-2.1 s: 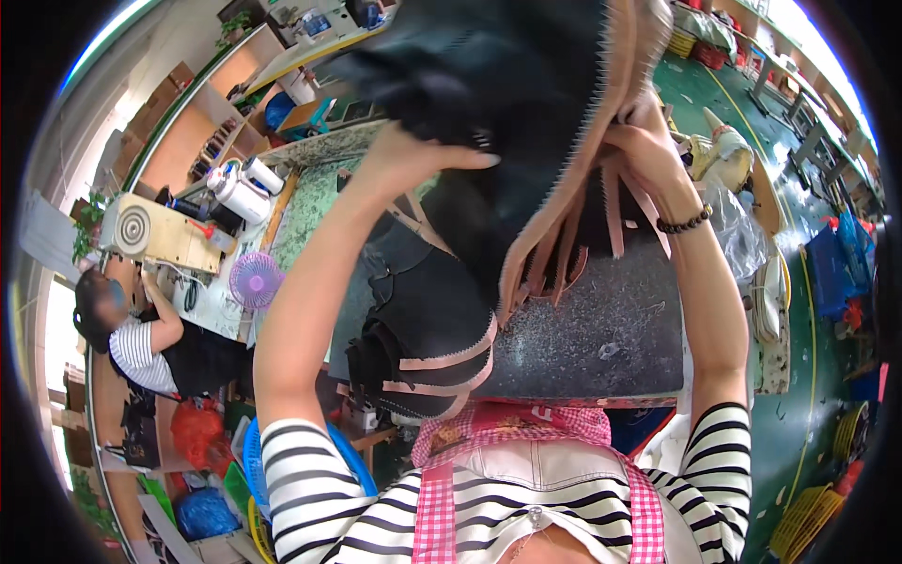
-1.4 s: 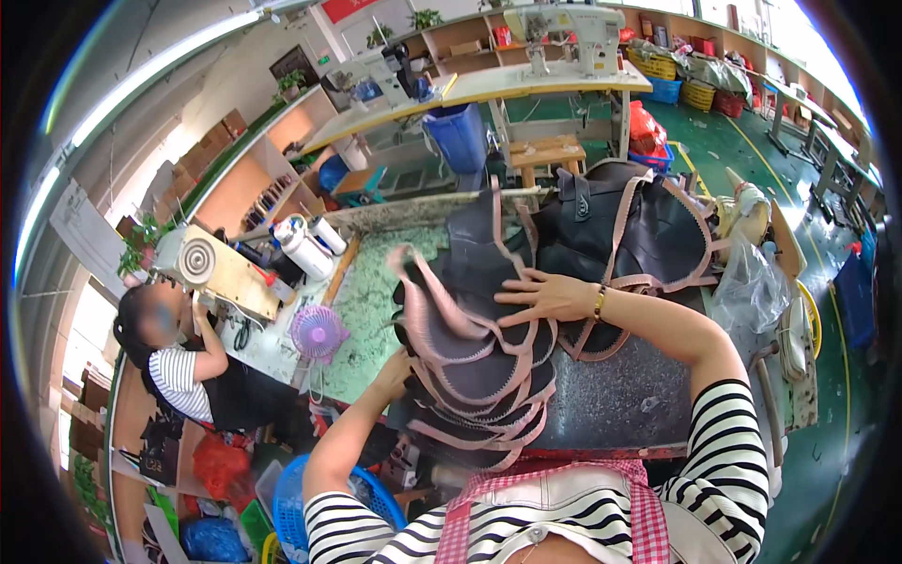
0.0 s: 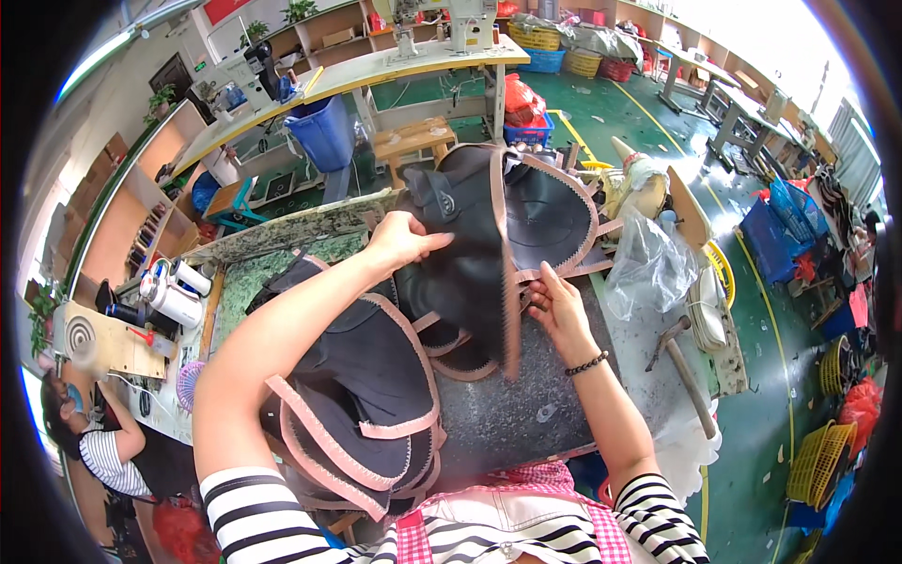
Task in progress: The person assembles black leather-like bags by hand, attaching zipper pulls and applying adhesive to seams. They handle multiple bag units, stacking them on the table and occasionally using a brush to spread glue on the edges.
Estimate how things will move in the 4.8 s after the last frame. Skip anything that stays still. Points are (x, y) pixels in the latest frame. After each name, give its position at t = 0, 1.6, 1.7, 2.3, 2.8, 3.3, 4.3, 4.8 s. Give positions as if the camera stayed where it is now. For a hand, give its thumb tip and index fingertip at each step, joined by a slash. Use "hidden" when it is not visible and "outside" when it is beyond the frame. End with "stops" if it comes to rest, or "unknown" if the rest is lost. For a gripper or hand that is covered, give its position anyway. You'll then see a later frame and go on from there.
stack of black leather pieces with pink trim: (352, 381) (307, 323) (321, 307) (489, 403) stops
black leather piece with pink trim: (462, 261) (344, 412) (340, 405) (401, 352) stops
bundle of black leather pieces with pink trim: (550, 226) (550, 226) (550, 226) (506, 242) (547, 198) (675, 338) (683, 332) (692, 319)
black leather piece with pink trim: hidden hidden hidden hidden hidden (533, 226) (503, 230) (499, 238)
left hand: (454, 240)/(425, 247) (336, 372)/(356, 348) (329, 359)/(337, 345) (470, 229)/(453, 209) (393, 247)/(399, 192) (525, 268)/(517, 229) (486, 243)/(489, 212) (485, 247)/(477, 218)
right hand: (547, 265)/(539, 276) (461, 364)/(447, 323) (534, 327)/(529, 313) (522, 261)/(507, 267) (522, 274)/(525, 253) (717, 349)/(721, 340) (677, 280)/(681, 264) (673, 287)/(679, 272)

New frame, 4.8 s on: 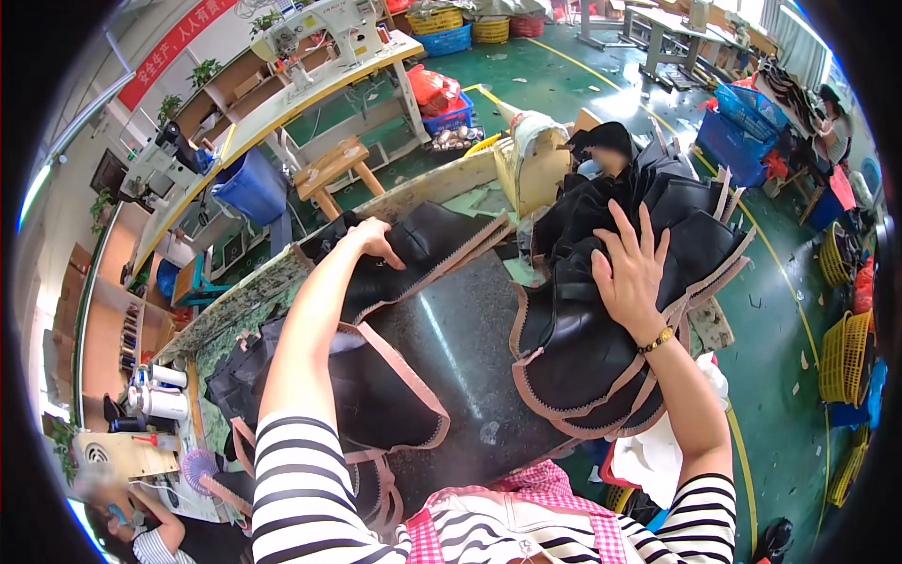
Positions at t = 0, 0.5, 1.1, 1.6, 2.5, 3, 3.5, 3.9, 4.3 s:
stack of black leather pieces with pink trim: (331, 423) (331, 423) (331, 423) (331, 423) (331, 423) (331, 423) (319, 448) (320, 456) (323, 441)
black leather piece with pink trim: (381, 388) (381, 388) (381, 388) (381, 388) (381, 388) (407, 372) (301, 434) (284, 468) (230, 475)
bundle of black leather pieces with pink trim: (620, 296) (599, 381) stops
black leather piece with pink trim: (409, 254) (576, 191) (595, 258) (595, 301) hidden hidden hidden hidden hidden
black leather piece with pink trim: hidden (391, 283) (415, 244) (361, 149) (582, 259) (539, 260) (539, 260) (539, 260) hidden
yellowish glue dispenser with cone top: (533, 158) (533, 158) (533, 158) (533, 158) (533, 158) (523, 155) (497, 132) (403, 299) (442, 256)
left hand: (396, 269)/(383, 240) (554, 12)/(553, 20) (417, 271)/(397, 253) (600, 128)/(589, 91) (487, 248)/(486, 243) (426, 338)/(423, 307) (277, 491)/(291, 469) (271, 481)/(272, 463) (255, 466)/(256, 442)
right hand: (597, 255)/(602, 234) (725, 211)/(749, 176) (606, 260)/(607, 213) (663, 235)/(690, 184) (700, 223)/(693, 243) (516, 137)/(537, 101) (491, 114)/(486, 67) (407, 362)/(418, 298) (481, 210)/(489, 199)

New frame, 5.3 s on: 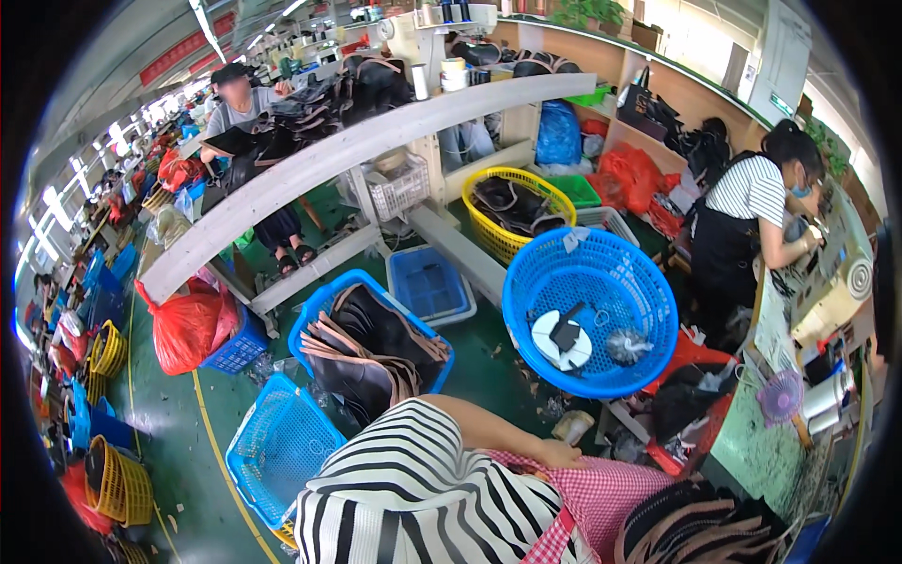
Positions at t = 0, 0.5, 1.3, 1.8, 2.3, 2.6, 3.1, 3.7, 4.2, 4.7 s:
left hand: (583, 469)/(572, 462) (595, 466)/(583, 457) (592, 467)/(584, 457) (596, 463)/(591, 453) (579, 488)/(570, 484) (454, 231)/(457, 235) (333, 197)/(339, 192) (268, 174)/(272, 172) (320, 171)/(326, 173) (651, 340)/(644, 339)
right hand: (627, 472)/(636, 458) (628, 476)/(640, 464) (626, 491)/(646, 480) (620, 506)/(644, 495) (567, 493)/(592, 471) (584, 476)/(599, 463) (606, 479)/(611, 473) (635, 455)/(639, 461) (637, 460)/(641, 466) (600, 481)/(617, 470)

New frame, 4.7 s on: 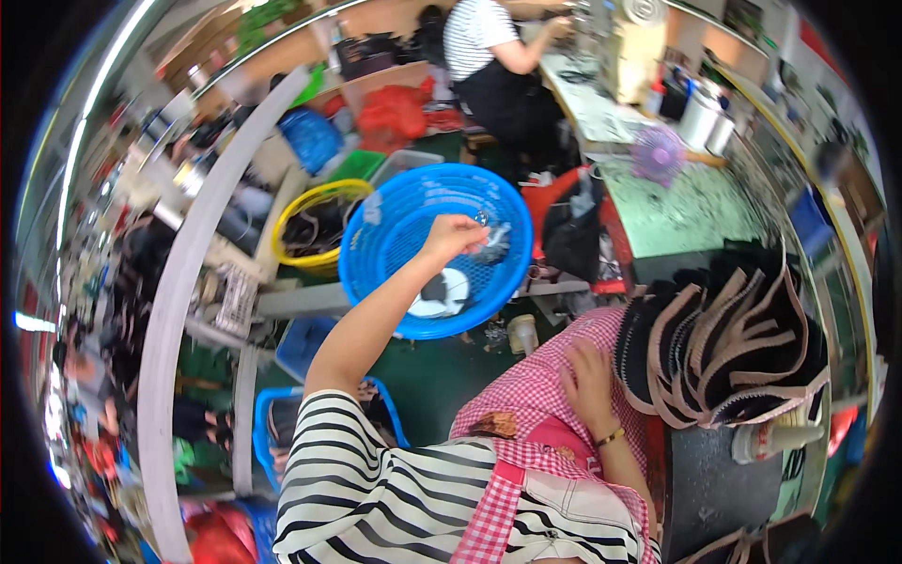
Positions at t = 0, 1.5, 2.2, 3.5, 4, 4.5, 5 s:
stack of black leather pieces with pink trim: (719, 345) (719, 345) (743, 324) (743, 311) (729, 263) stops
yellowish glue dispenser with cone top: (772, 440) (803, 417) (789, 469) stops
black glue brush: hidden hidden (761, 474) (761, 474) (760, 484) (735, 525) (774, 410)
black leather piece with pink trim: hidden hidden (787, 381) (757, 361) (715, 403) (708, 406) (700, 404)
left hand: (488, 231)/(484, 235) (756, 458)/(798, 424) (747, 412)/(777, 383) (802, 293)/(820, 277) (718, 384)/(753, 351) (710, 403)/(747, 394) (706, 414)/(735, 394)
right hand: (568, 369)/(572, 348) (783, 430)/(804, 433) (802, 481)/(801, 488) (730, 321)/(752, 319) (764, 485)/(772, 492) (746, 519)/(749, 520) (780, 414)/(783, 416)

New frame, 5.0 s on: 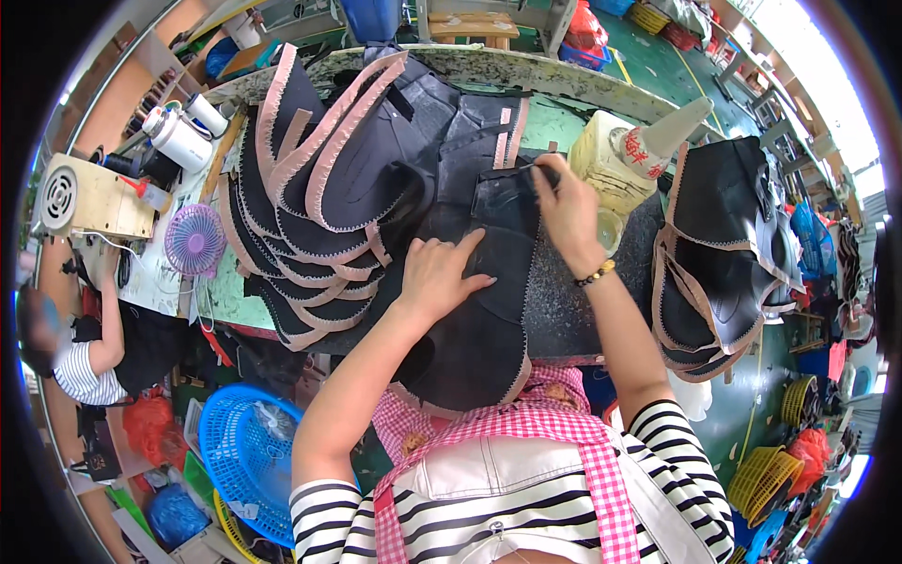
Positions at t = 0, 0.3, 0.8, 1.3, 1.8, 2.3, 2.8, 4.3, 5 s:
black glue brush: (524, 175) (528, 314) (516, 164) (610, 182) (624, 246) (557, 351) (626, 226) (556, 262) (550, 353)
black leather piece with pink trim: (472, 289) (476, 298) (476, 295) (471, 264) (488, 234) (496, 250) (493, 243) (496, 267) (494, 265)
left hand: (488, 281)/(480, 232) (483, 271)/(478, 230) (479, 268)/(477, 228) (478, 220)/(478, 193) (491, 323)/(493, 279) (470, 333)/(473, 285) (452, 278)/(441, 272) (456, 309)/(463, 294) (448, 307)/(453, 280)
right hand: (534, 176)/(539, 169) (528, 316)/(527, 301) (508, 166)/(512, 162) (598, 175)/(599, 178) (621, 223)/(616, 234) (547, 337)/(554, 334) (614, 224)/(620, 213) (537, 275)/(538, 264) (551, 349)/(553, 335)

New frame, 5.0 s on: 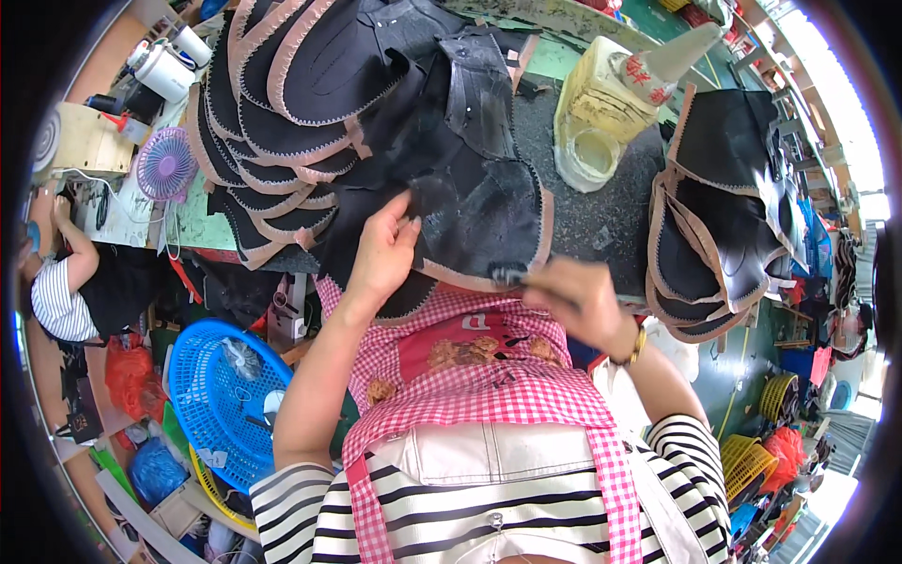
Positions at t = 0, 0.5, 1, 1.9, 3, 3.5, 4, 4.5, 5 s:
black glue brush: (533, 285) (679, 123) (617, 180) (475, 66) (617, 175) (528, 243) (639, 184) (458, 132) (541, 182)
black leather piece with pink trim: (476, 183) (518, 42) outside outside outside hidden hidden hidden hidden
black leather piece with pink trim: (359, 268) (359, 268) (359, 268) (426, 199) (456, 160) (470, 187) (473, 169) (474, 199) (489, 161)
left hand: (421, 222)/(430, 194) outside (197, 15)/outside (428, 151)/(428, 93) (486, 191)/(475, 137) (451, 203)/(435, 155) (421, 170)/(388, 149) (411, 190)/(403, 163) (422, 183)/(430, 170)
right hand: (534, 277)/(537, 261) (702, 118)/(682, 132) (634, 167)/(623, 175) (491, 56)/(495, 76) (626, 146)/(615, 161) (524, 246)/(520, 235) (640, 173)/(637, 179) (464, 119)/(471, 140) (527, 191)/(532, 180)

